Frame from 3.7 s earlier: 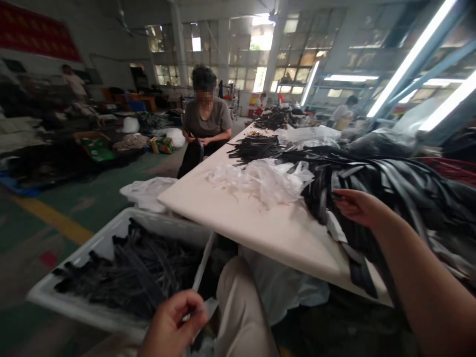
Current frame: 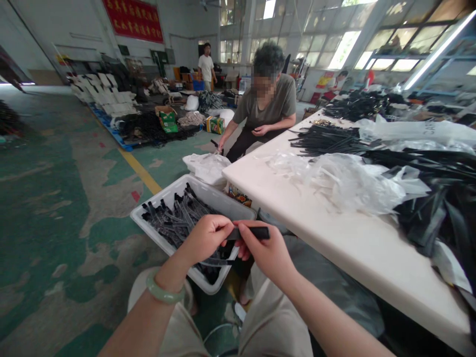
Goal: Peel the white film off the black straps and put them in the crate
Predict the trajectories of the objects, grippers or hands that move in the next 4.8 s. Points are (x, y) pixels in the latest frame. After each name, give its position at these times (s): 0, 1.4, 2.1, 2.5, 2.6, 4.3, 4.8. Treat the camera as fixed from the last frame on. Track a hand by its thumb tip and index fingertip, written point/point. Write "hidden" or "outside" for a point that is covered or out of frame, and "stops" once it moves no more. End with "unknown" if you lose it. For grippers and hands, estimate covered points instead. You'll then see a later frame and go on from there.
translucent white film sleeve: hidden (315, 200) (264, 228) (234, 245) (267, 273) hidden (252, 313)
black strap: hidden hidden hidden hidden hidden (390, 240) (365, 244)
left hand: (234, 226)/(227, 243) (250, 236)/(261, 218) unknown
right hand: (238, 225)/(234, 229) (297, 214)/(290, 211) (332, 214)/(340, 203) (310, 240)/(303, 227) (271, 286)/(266, 270) (320, 267)/(321, 287) (276, 291)/(279, 301)

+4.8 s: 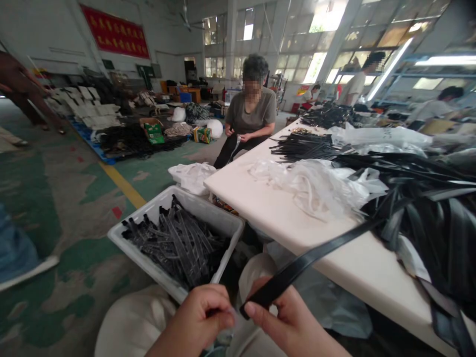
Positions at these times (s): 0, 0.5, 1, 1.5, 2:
translucent white film sleeve: (225, 335) (240, 323) (223, 313) (229, 313) (223, 303)
black strap: (327, 248) (326, 253) (322, 254) (330, 283) (301, 270)
left hand: (240, 318)/(231, 329) (240, 324)/(232, 326) (231, 321)/(230, 322) (238, 328)/(242, 323) (235, 297)/(233, 291)
right hand: (245, 308)/(252, 318) (245, 329)/(259, 325) (279, 270)/(265, 283) (248, 301)/(239, 310) (259, 260)/(250, 270)

